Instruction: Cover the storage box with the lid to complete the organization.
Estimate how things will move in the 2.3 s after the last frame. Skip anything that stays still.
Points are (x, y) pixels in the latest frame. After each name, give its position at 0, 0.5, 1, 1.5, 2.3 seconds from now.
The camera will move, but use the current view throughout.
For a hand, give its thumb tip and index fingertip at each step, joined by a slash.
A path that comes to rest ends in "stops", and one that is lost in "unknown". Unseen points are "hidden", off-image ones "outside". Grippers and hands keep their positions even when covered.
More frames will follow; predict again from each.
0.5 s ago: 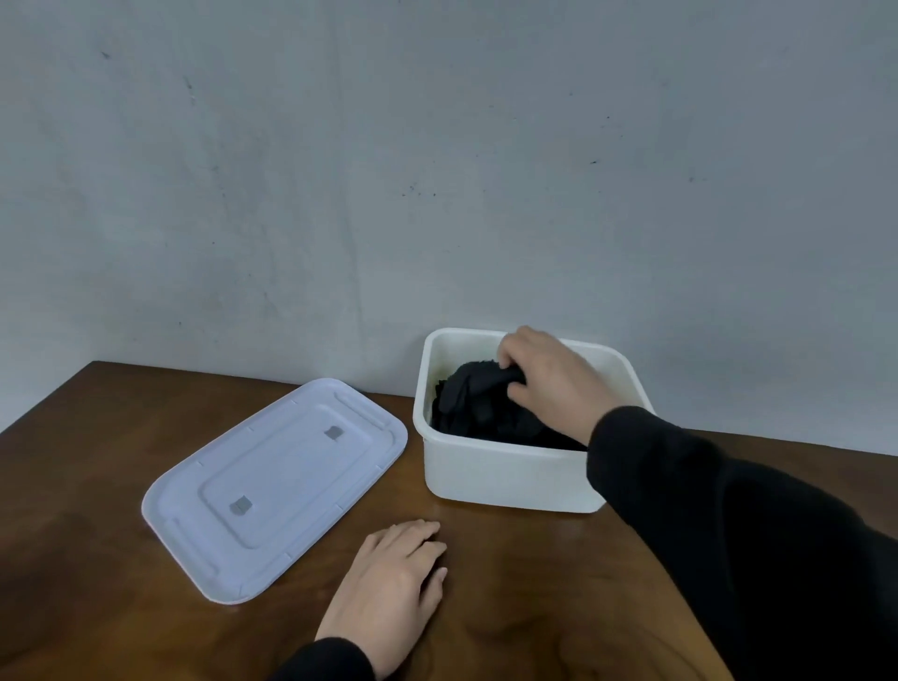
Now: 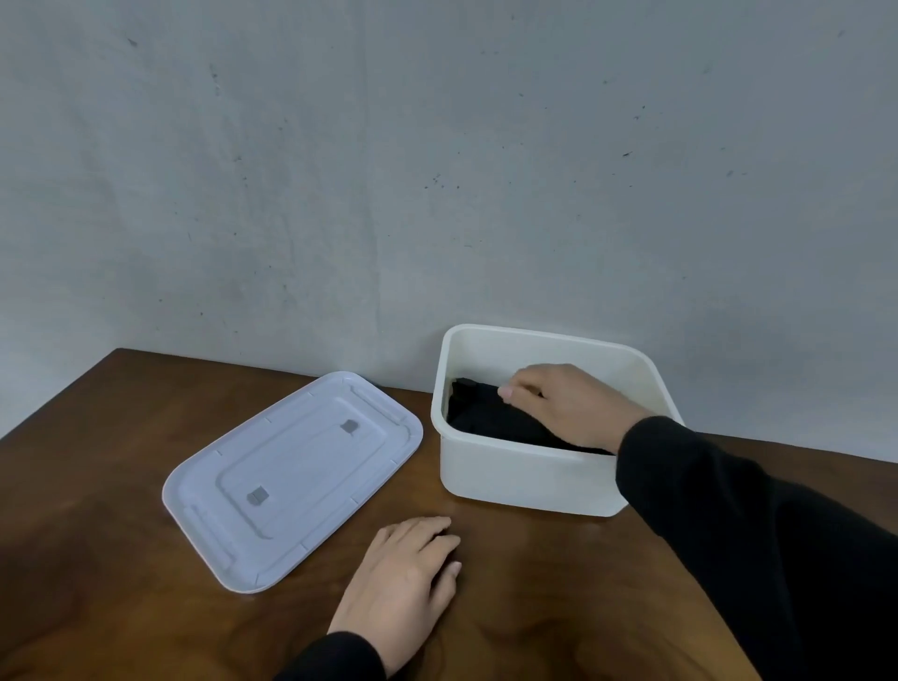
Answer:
rolled black gloves: (491, 413) (491, 445) (491, 445) hidden hidden
white storage box: (547, 431) (559, 459) (513, 638) outside outside
pale blue plastic lid: (295, 475) (293, 474) (198, 435) (576, 515) (506, 575)
left hand: (456, 567)/(461, 550) (260, 605)/(259, 593) outside/(20, 457) (268, 271)/(321, 278) (364, 552)/(378, 494)
right hand: (502, 389)/(527, 412) (540, 487)/(572, 506) outside (870, 574)/(864, 509) (684, 596)/(643, 559)

